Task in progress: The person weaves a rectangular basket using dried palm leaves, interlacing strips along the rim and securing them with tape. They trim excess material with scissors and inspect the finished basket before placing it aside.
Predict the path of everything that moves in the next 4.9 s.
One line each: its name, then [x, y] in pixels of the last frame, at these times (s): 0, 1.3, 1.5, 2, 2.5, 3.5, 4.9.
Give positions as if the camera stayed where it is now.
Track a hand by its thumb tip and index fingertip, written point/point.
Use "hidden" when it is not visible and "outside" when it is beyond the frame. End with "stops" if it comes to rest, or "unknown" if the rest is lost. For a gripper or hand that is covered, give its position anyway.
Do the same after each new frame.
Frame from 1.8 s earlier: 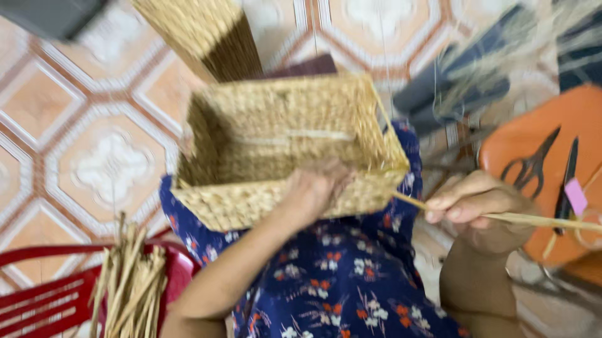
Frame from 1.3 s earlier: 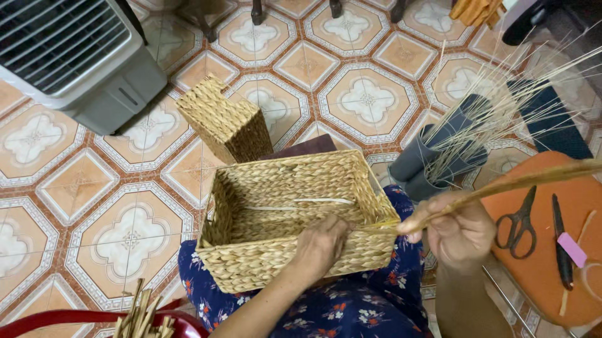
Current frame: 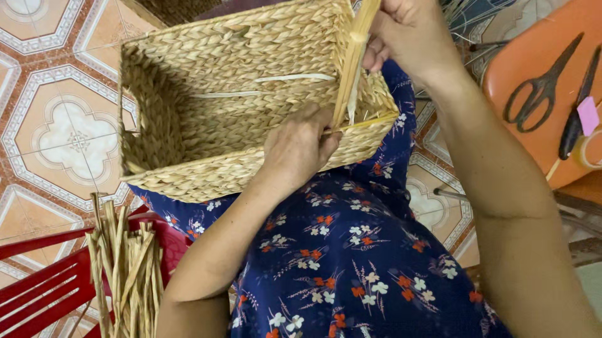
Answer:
wide rectangular woven basket: [252, 101] [249, 104] [260, 126] [260, 133] [259, 135] [260, 133] [255, 104]
long dried palm leaf strip: [358, 38] [335, 40] [339, 57] [448, 210] [472, 176] outside [365, 31]
left hand: [337, 135]/[328, 126] [332, 124]/[332, 122] [334, 131]/[330, 130] [337, 137]/[325, 138] [336, 135]/[322, 138] [340, 131]/[338, 137] [349, 136]/[339, 116]
right hand: [365, 7]/[357, 22] [355, 135]/[352, 119] [343, 152]/[344, 144] [532, 248]/[523, 250] [382, 151]/[373, 153] outside [359, 14]/[355, 34]

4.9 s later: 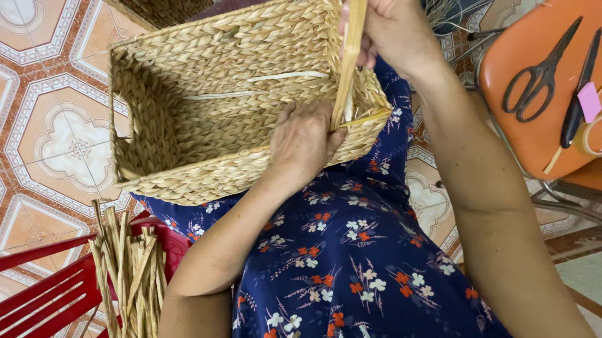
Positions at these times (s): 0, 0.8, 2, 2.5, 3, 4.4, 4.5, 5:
long dried palm leaf strip: [356, 23] [336, 51] [401, 238] [331, 24] [366, 23] [329, 32] [330, 49] [335, 81]
left hand: [343, 134]/[332, 113] [333, 118]/[324, 122] [325, 132]/[333, 121] [333, 117]/[331, 119] [336, 116]/[332, 116] [341, 124]/[328, 113] [340, 119]/[328, 113] [340, 116]/[327, 117]
right hand: [348, 6]/[345, 27] [358, 149]/[361, 145] [354, 221]/[347, 206] outside/[335, 6] outside/[402, 13] [332, 16]/[324, 41] [331, 34]/[321, 52] [369, 150]/[373, 143]

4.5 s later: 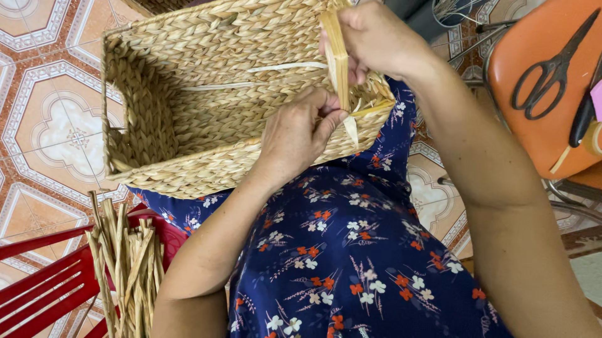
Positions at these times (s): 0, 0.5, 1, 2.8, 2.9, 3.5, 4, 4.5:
long dried palm leaf strip: [334, 42] [339, 75] [391, 230] [376, 23] [379, 23] [371, 28] [348, 57] [399, 173]
left hand: [344, 115]/[331, 108] [343, 112]/[330, 113] [342, 114]/[329, 118] [356, 120]/[342, 113] [356, 122]/[341, 113] [350, 127]/[341, 116] [348, 120]/[341, 118] [346, 118]/[341, 118]
right hand: [336, 26]/[325, 45] [373, 147]/[377, 140] [369, 158]/[361, 150] outside/[386, 6] outside/[384, 15] outside/[364, 15] [388, 65]/[388, 38] [431, 193]/[430, 190]

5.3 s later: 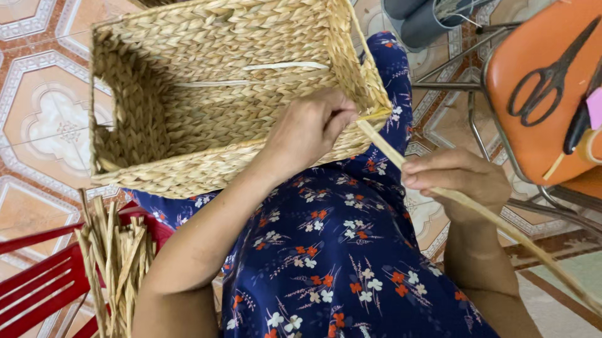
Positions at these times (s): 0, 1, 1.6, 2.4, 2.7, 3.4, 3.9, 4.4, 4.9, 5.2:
long dried palm leaf strip: [466, 202] [386, 22] [375, 27] [360, 31] [351, 77] [392, 202] [480, 156] [366, 37] [408, 23] [412, 36]
left hand: [354, 121]/[348, 114] [358, 125]/[350, 117] [355, 127]/[344, 112] [357, 129]/[347, 110] [357, 118]/[348, 116] [353, 121]/[344, 122] [360, 130]/[360, 117] [365, 129]/[351, 125] [369, 103]/[360, 104] [371, 122]/[359, 115]
right hand: [419, 179]/[418, 174] [401, 3]/[389, 15] [380, 4]/[362, 25] [360, 8]/[349, 33] [380, 72]/[374, 58] [427, 169]/[427, 153] [455, 158]/[442, 152] [370, 39]/[379, 21] [418, 3]/[414, 10] [408, 18]/[398, 19]

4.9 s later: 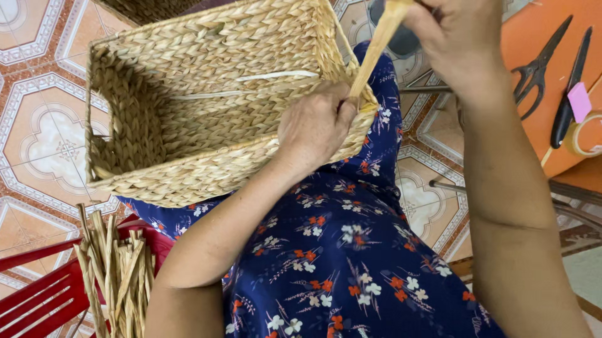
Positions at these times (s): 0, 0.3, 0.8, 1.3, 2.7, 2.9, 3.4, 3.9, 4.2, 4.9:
long dried palm leaf strip: [389, 21] [393, 33] [375, 29] [370, 29] [360, 49] [373, 37] [367, 47] [384, 146] [423, 198] [466, 161]
left hand: [357, 100]/[349, 102] [361, 119]/[349, 113] [358, 123]/[345, 109] [357, 124]/[343, 110] [358, 115]/[348, 108] [354, 111]/[349, 110] [358, 110]/[350, 110] [357, 113]/[343, 123] [359, 114]/[347, 120] [352, 126]/[359, 115]
right hand: [398, 1]/[394, 9] [388, 16]/[379, 17] [371, 13]/[365, 21] [365, 8]/[356, 24] [361, 36]/[353, 50] [377, 27]/[367, 42] [386, 108]/[386, 96] [418, 167]/[419, 168] [409, 160]/[409, 136] [417, 134]/[407, 134]

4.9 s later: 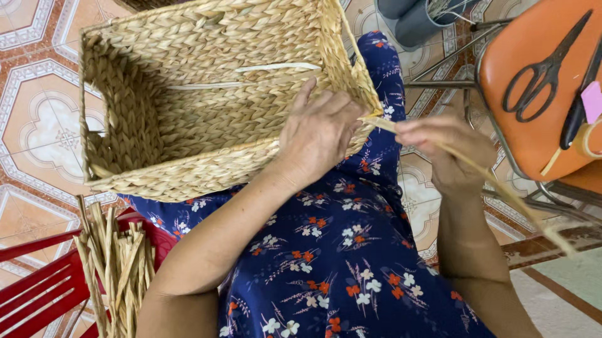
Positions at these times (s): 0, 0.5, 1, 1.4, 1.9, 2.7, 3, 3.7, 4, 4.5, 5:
long dried palm leaf strip: [470, 164] [382, 27] [411, 24] [416, 40] [388, 40] [455, 146] [435, 159] [408, 20] [408, 15] [399, 34] [374, 44]
left hand: [354, 124]/[361, 113] [363, 115]/[354, 108] [362, 121]/[358, 111] [360, 117]/[354, 105] [362, 126]/[359, 100] [362, 109]/[346, 112] [362, 111]/[347, 107] [363, 114]/[353, 105] [359, 115]/[352, 107] [358, 115]/[351, 105] [358, 116]/[351, 102]
right hand: [421, 135]/[410, 134] outside/[389, 6] [413, 9]/[404, 7] [397, 30]/[391, 30] [366, 51]/[358, 42] [483, 152]/[484, 143] [405, 140]/[389, 127] outside outside/[419, 1] [390, 21]/[375, 30] [352, 45]/[347, 52]

